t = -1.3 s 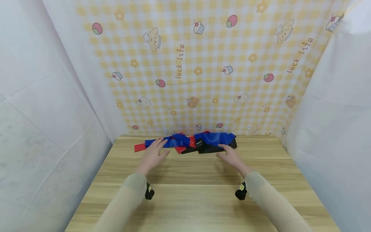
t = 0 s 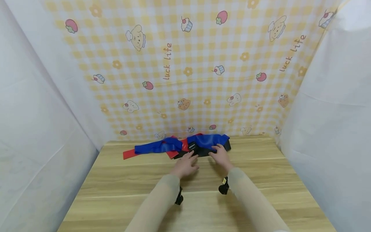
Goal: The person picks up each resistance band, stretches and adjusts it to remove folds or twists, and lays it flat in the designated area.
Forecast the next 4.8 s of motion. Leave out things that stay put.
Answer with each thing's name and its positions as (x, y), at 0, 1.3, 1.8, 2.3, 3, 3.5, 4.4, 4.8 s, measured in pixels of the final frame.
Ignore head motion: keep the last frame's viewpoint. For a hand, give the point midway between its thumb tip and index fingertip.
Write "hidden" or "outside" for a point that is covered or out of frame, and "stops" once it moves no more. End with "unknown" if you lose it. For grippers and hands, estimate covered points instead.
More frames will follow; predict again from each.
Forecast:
blue resistance band: (209, 140) (200, 143) (197, 145) (195, 147) (189, 156) (188, 174) (183, 185) (184, 186)
left hand: (197, 162) (181, 153) (186, 154) (187, 147) (175, 167) (172, 189) (158, 189) (154, 188)
right hand: (209, 151) (187, 161) (185, 168) (192, 156) (196, 148) (199, 160) (204, 178) (206, 184)

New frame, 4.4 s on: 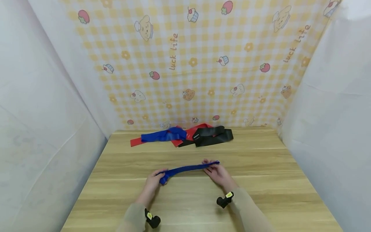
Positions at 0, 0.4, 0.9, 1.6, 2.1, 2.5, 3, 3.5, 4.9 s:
blue resistance band: (187, 169) (188, 170) (186, 174) (184, 178) (187, 175) (189, 175) (183, 174) (179, 175) (186, 158)
left hand: (163, 173) (160, 172) (159, 175) (176, 175) (187, 176) (186, 175) (176, 165) (173, 150) (169, 133)
right hand: (207, 164) (208, 169) (206, 171) (199, 171) (195, 169) (194, 167) (191, 169) (185, 170) (200, 166)

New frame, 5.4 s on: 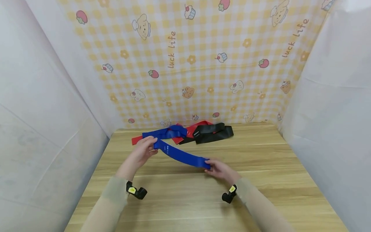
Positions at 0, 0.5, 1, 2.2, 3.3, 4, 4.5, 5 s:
blue resistance band: (181, 156) (179, 162) (179, 165) (176, 166) (174, 164) (172, 165) (169, 166) (166, 166)
left hand: (152, 142) (147, 156) (146, 166) (145, 174) (152, 183) (156, 192) (156, 196) (155, 199)
right hand: (203, 161) (206, 160) (207, 161) (201, 150) (192, 138) (186, 135) (180, 132) (174, 132)

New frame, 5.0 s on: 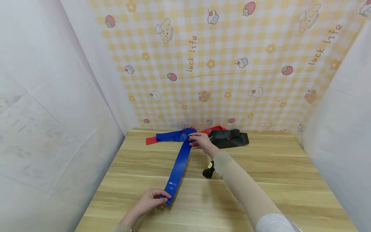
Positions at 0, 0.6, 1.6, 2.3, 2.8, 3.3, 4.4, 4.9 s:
blue resistance band: (179, 169) (172, 168) stops
right hand: (188, 136) (179, 138) (175, 139) (177, 143) (176, 147) (174, 148) (172, 152) (179, 147)

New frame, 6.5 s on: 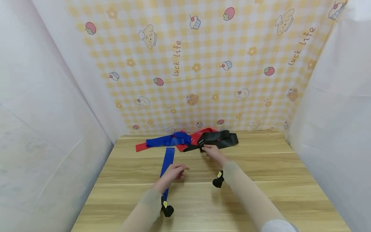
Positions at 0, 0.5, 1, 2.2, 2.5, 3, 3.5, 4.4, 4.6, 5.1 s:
black resistance band: (219, 139) (221, 140) (219, 147) (216, 150) (217, 150) (215, 162) (211, 164) (209, 173) (208, 174) (202, 172)
left hand: (185, 169) (195, 170) (202, 170) (202, 171) (203, 172) (203, 175) (199, 179) (191, 194) (188, 195) (185, 189)
right hand: (201, 147) (205, 154) (205, 165) (210, 171) (208, 167) (207, 158) (208, 154) (224, 151) (222, 151) (215, 147)

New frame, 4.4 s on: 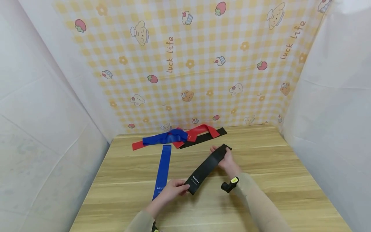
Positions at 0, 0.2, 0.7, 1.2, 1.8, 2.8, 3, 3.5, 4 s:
black resistance band: (206, 168) (204, 170) (198, 168) (194, 173) (190, 177) (180, 179) (180, 179) (179, 177) (178, 176)
left hand: (188, 189) (185, 190) (182, 184) (182, 198) (181, 209) (176, 211) (176, 209) (177, 207) (176, 205)
right hand: (219, 146) (218, 147) (211, 143) (207, 146) (196, 148) (178, 151) (177, 150) (175, 148) (175, 146)

